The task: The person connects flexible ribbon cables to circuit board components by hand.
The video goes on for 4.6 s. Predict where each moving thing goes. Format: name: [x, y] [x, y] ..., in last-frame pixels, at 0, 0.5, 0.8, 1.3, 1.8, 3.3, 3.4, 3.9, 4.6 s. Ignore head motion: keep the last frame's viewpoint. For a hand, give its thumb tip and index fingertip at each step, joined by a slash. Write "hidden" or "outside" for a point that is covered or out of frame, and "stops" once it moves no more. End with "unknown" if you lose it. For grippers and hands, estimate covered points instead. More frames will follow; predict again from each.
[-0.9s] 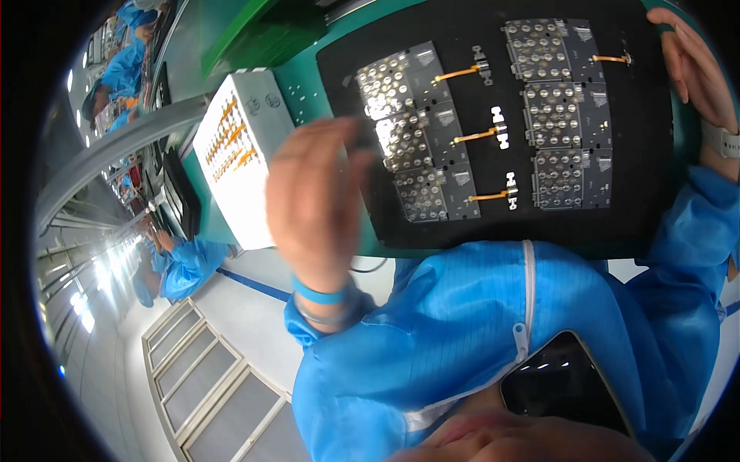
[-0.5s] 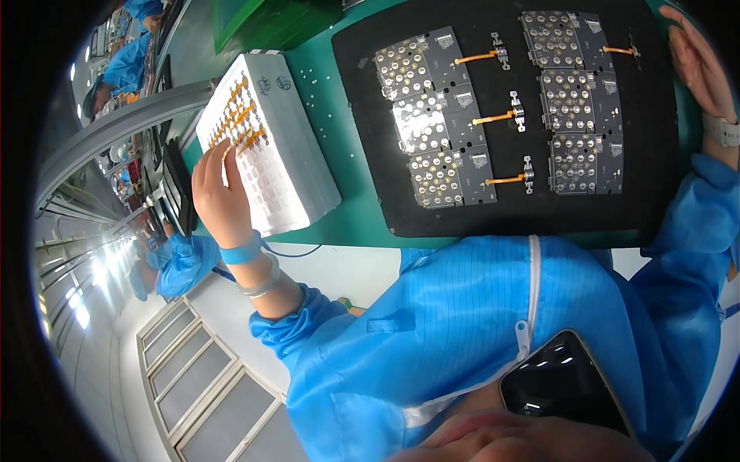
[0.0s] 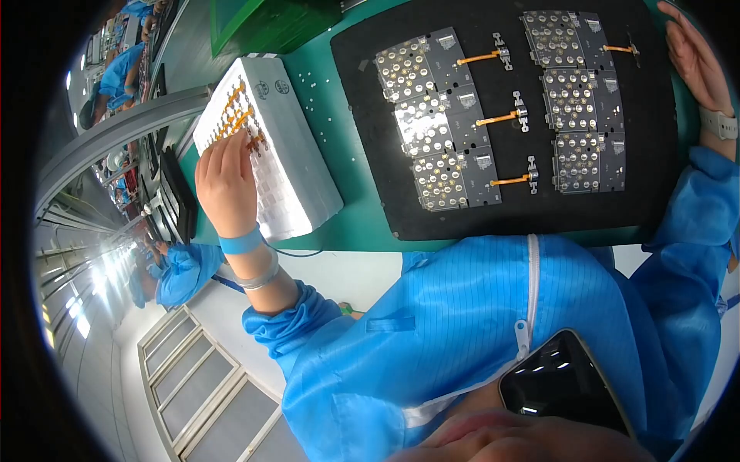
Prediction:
orange ribbon cable with metal bracket: hidden [263, 148] [543, 107] [597, 92] [591, 110] [602, 103] stops
orange ribbon cable with metal bracket: hidden [257, 141] [548, 110] hidden hidden [600, 140] [603, 151] [595, 167] [594, 167]
left hand: [240, 143]/[238, 131] [228, 153]/[217, 135] [507, 90]/[521, 68] [582, 79]/[591, 61] [551, 165]/[564, 138] [574, 145]/[593, 123] [584, 159]/[604, 139] [561, 200]/[574, 165] [546, 190]/[577, 156]

